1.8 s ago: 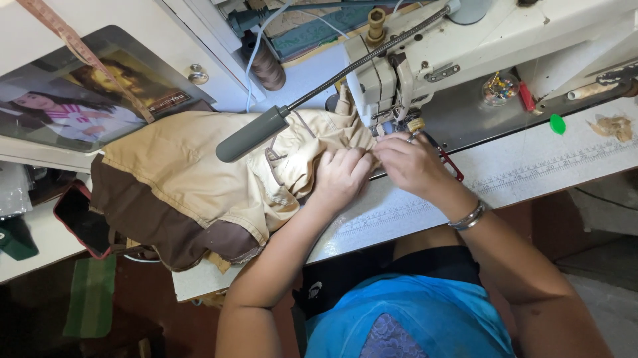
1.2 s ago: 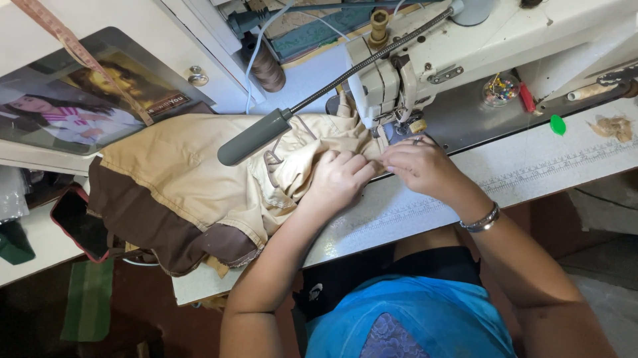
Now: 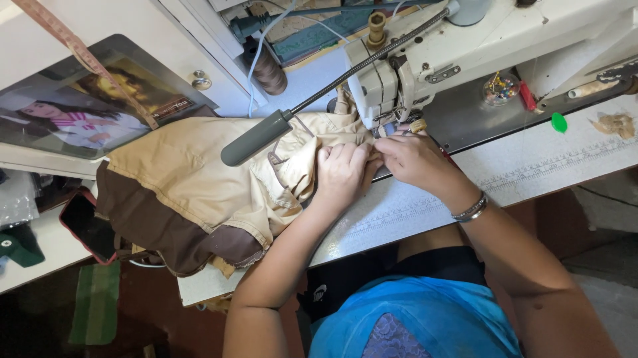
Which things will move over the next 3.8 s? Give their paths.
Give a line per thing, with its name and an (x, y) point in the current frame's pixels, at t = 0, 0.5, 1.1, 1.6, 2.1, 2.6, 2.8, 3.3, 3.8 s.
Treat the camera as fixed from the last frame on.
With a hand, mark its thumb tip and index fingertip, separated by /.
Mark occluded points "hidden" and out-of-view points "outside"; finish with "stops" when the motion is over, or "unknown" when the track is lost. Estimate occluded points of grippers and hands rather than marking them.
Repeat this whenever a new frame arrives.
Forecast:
left hand: (375, 160)/(368, 148) (374, 171)/(372, 175) (375, 181)/(380, 163) (383, 190)/(381, 160) (384, 177)/(376, 146) (385, 174)/(376, 146) (386, 172)/(376, 145) (385, 169)/(375, 140) (376, 167)/(372, 141)
right hand: (388, 154)/(382, 155) (386, 170)/(383, 171) (394, 168)/(384, 167) (396, 169)/(384, 163) (397, 156)/(386, 149) (398, 157)/(388, 148) stops

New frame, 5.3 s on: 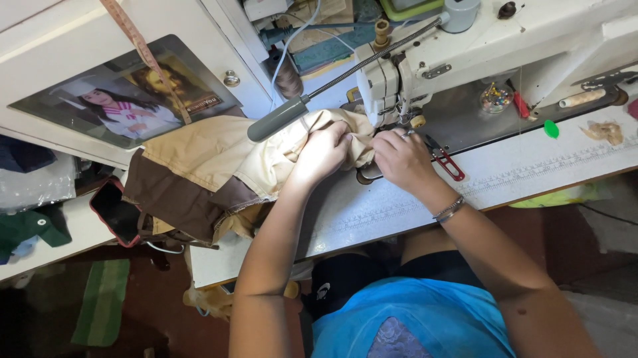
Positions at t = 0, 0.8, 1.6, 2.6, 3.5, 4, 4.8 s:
beige and brown garment: (229, 171) (236, 172) (238, 173) (244, 169) (246, 171) (245, 171) (250, 175)
left hand: (349, 135)/(349, 137) (375, 161)/(372, 160) (385, 191)/(383, 158) (392, 151)/(391, 134) (388, 174)/(383, 150) (396, 173)/(385, 142) (376, 145)/(371, 128)
right hand: (378, 150)/(373, 148) (384, 171)/(384, 170) (396, 163)/(390, 165) (397, 151)/(395, 154) (403, 157)/(403, 160) (402, 159)/(401, 159) (387, 137)/(385, 134)

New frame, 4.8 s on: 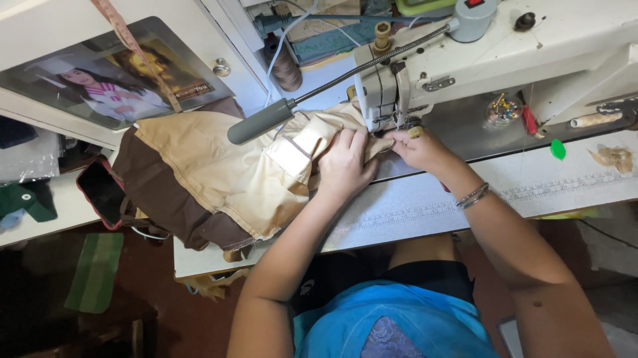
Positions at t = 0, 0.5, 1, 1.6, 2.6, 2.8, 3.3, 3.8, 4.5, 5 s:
left hand: (369, 153)/(364, 135) (360, 153)/(360, 147) (373, 189)/(372, 169) (390, 194)/(380, 155) (378, 178)/(373, 145) (375, 177)/(373, 145) (363, 156)/(361, 156) (375, 154)/(372, 137) (367, 174)/(370, 156) (373, 179)/(373, 154)
right hand: (384, 143)/(381, 139) (385, 150)/(381, 140) (394, 155)/(394, 159) (406, 156)/(394, 156) (402, 155)/(386, 148) (400, 154)/(387, 146) (386, 154)/(380, 147) (383, 152)/(387, 159) (390, 162)/(386, 163) (394, 160)/(389, 162)

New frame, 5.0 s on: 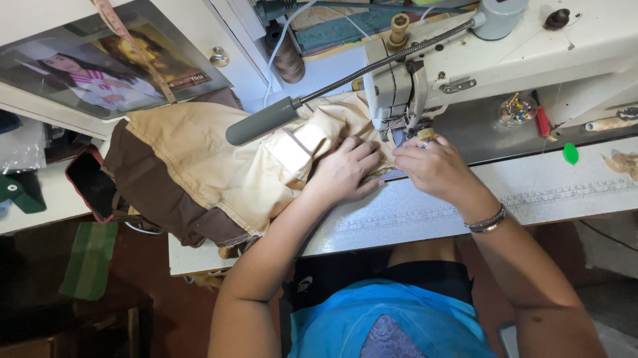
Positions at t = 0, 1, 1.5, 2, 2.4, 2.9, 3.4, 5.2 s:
left hand: (379, 183)/(380, 156) (377, 169)/(373, 137) (362, 159)/(360, 157) (369, 139)/(365, 139) (373, 154)/(363, 142) (373, 167)/(369, 167) (375, 165)/(377, 163) (383, 170)/(379, 146)
right hand: (402, 163)/(396, 165) (398, 157)/(389, 148) (392, 156)/(387, 143) (381, 149)/(380, 146) (381, 147)/(380, 144) (397, 159)/(393, 163) (405, 164)/(396, 159) outside/(630, 152)

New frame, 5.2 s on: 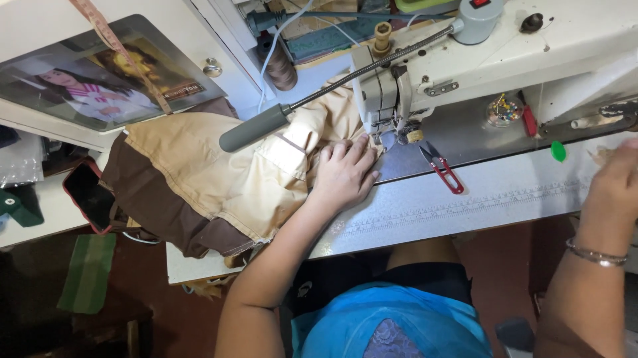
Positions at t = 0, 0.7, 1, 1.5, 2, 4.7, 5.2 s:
beige and brown garment: (225, 176) (224, 176) (225, 175) (225, 175) (222, 178) (224, 185) (218, 188)
red thread snips: (443, 169) (443, 169) (443, 169) (443, 169) (443, 169) (443, 169) (430, 164)
left hand: (377, 173)/(373, 150) (376, 169)/(370, 145) (375, 166)/(369, 142) (375, 163)/(368, 139) (374, 171)/(369, 145) (356, 185)/(352, 182) (339, 181)/(374, 172)
right hand: (630, 142)/(615, 149) (597, 129)/(628, 104) (597, 130)/(628, 103) (601, 131)/(604, 118) (603, 136)/(610, 121) unknown

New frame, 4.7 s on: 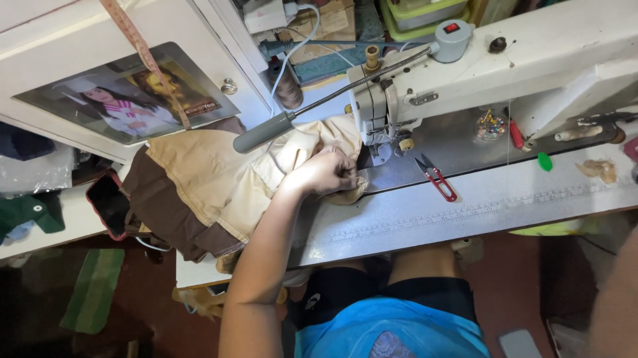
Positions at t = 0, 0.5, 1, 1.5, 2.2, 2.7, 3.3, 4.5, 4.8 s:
beige and brown garment: (234, 184) (229, 187) (220, 186) (218, 186) (220, 185) (219, 185) (214, 187) (223, 183) (211, 184)
red thread snips: (437, 179) (424, 172) (381, 176) (383, 171) (446, 163) stops
left hand: (353, 187)/(350, 185) (337, 183)/(369, 174) (333, 181)/(368, 157) (332, 181)/(364, 158) (329, 185)/(350, 179) (331, 190)/(347, 175) (325, 151)/(327, 146) (302, 136)/(301, 134) (306, 133)/(307, 131)

